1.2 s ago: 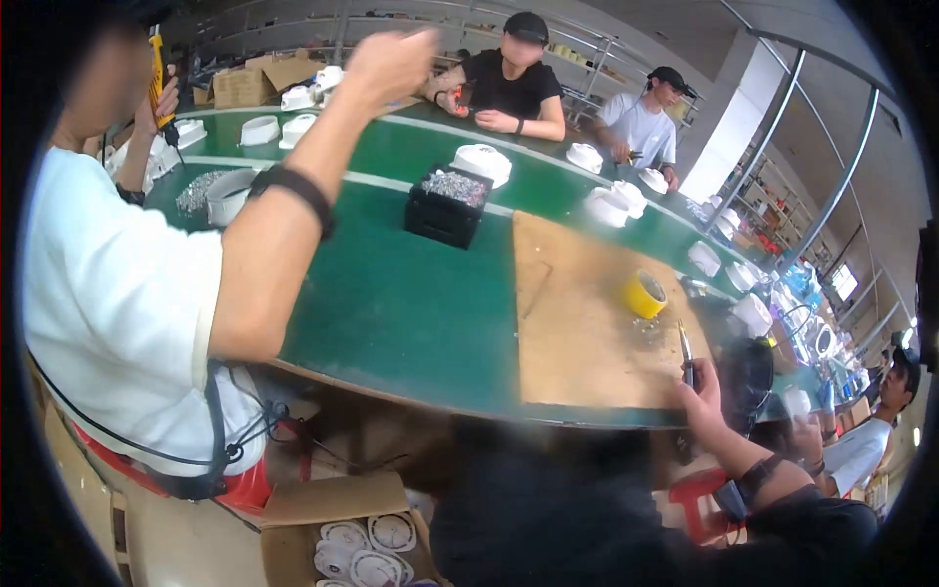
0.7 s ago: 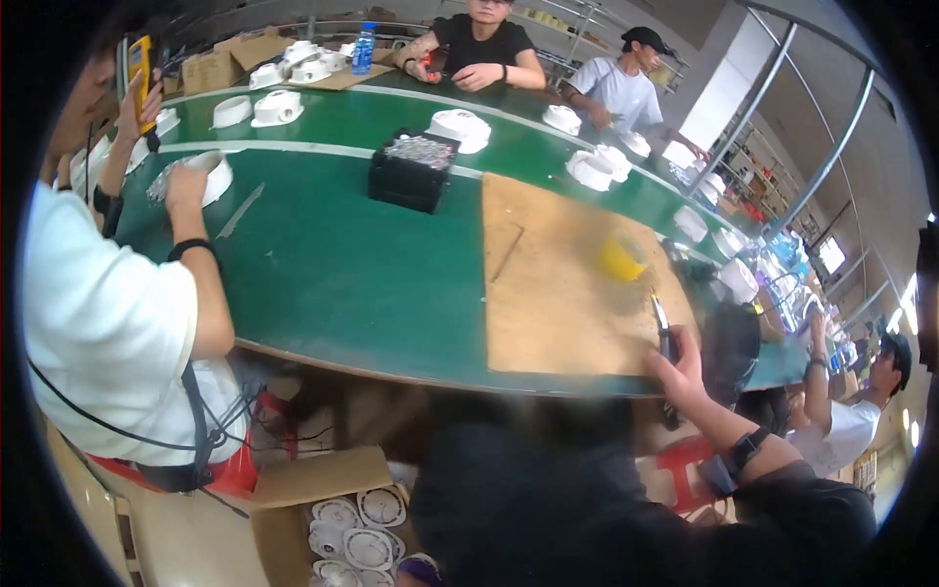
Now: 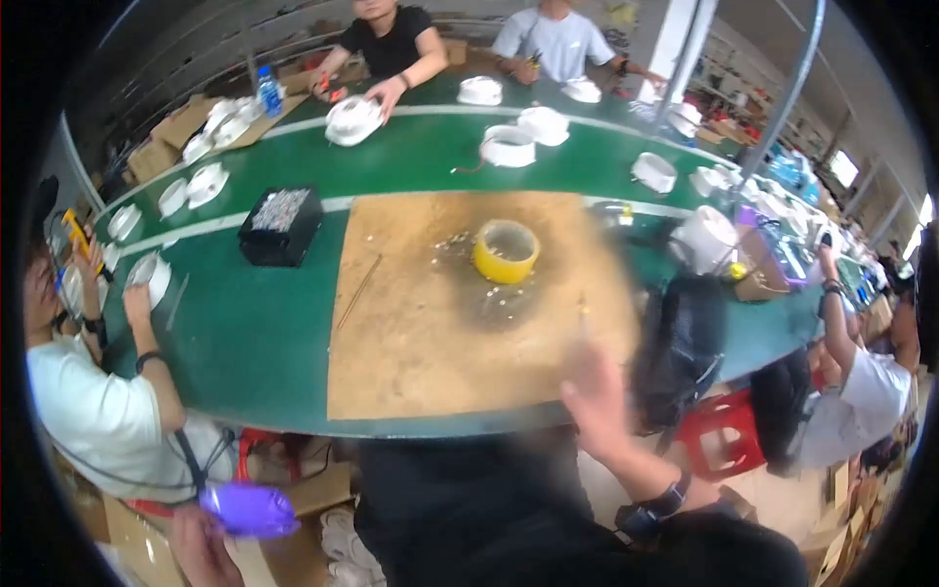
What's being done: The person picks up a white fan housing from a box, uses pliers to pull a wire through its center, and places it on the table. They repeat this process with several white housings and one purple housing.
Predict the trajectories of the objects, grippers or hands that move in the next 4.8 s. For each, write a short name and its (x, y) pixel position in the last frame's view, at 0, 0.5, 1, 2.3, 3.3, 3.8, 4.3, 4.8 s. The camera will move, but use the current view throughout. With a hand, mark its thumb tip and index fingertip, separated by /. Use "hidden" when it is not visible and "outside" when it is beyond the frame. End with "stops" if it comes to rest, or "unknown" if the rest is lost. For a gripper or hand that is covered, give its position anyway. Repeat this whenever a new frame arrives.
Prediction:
purple plastic fan housing: (249, 511) (416, 327) (417, 313) (459, 318) (469, 333) (439, 322) (440, 326) (474, 335)
long-nose pliers with dark handles: (590, 349) (548, 367) (497, 403) (510, 402) (508, 427) (516, 405) (511, 397) (525, 394)
small round copper motor coil: hidden (457, 312) (441, 338) (478, 353) (479, 376) (457, 349) (457, 356) (468, 360)
left hand: (217, 529)/(211, 513) (376, 288)/(371, 274) (383, 245)/(404, 245) (473, 289)/(458, 262) (496, 330)/(474, 282) (486, 288)/(455, 269) (484, 297)/(454, 277) (512, 317)/(471, 283)
right hand: (562, 385)/(577, 346) (567, 387)/(528, 371) (553, 394)/(477, 433) (549, 417)/(510, 431) (545, 448)/(508, 456) (551, 401)/(517, 437) (545, 393)/(513, 434) (538, 400)/(541, 437)

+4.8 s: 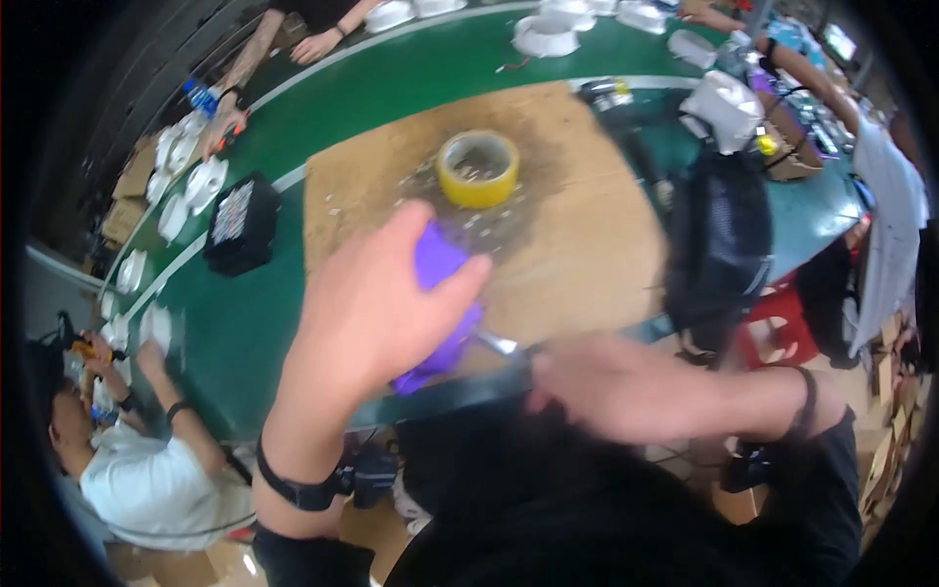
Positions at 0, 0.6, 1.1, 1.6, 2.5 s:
purple plastic fan housing: (440, 301) (433, 309) (442, 312) (410, 295) (360, 126)
long-nose pliers with dark handles: (519, 355) (510, 359) (523, 368) (553, 363) (497, 85)
small round copper motor coil: (441, 332) (459, 334) (468, 334) (482, 338) (451, 54)
left hand: (477, 269)/(423, 238) (463, 254)/(413, 239) (474, 258)/(424, 233) (433, 227)/(390, 213) (317, 106)/(334, 112)
right hand: (533, 365)/(551, 399) (522, 385)/(550, 372) (535, 387)/(559, 375) (576, 378)/(598, 418) (498, 109)/(493, 116)

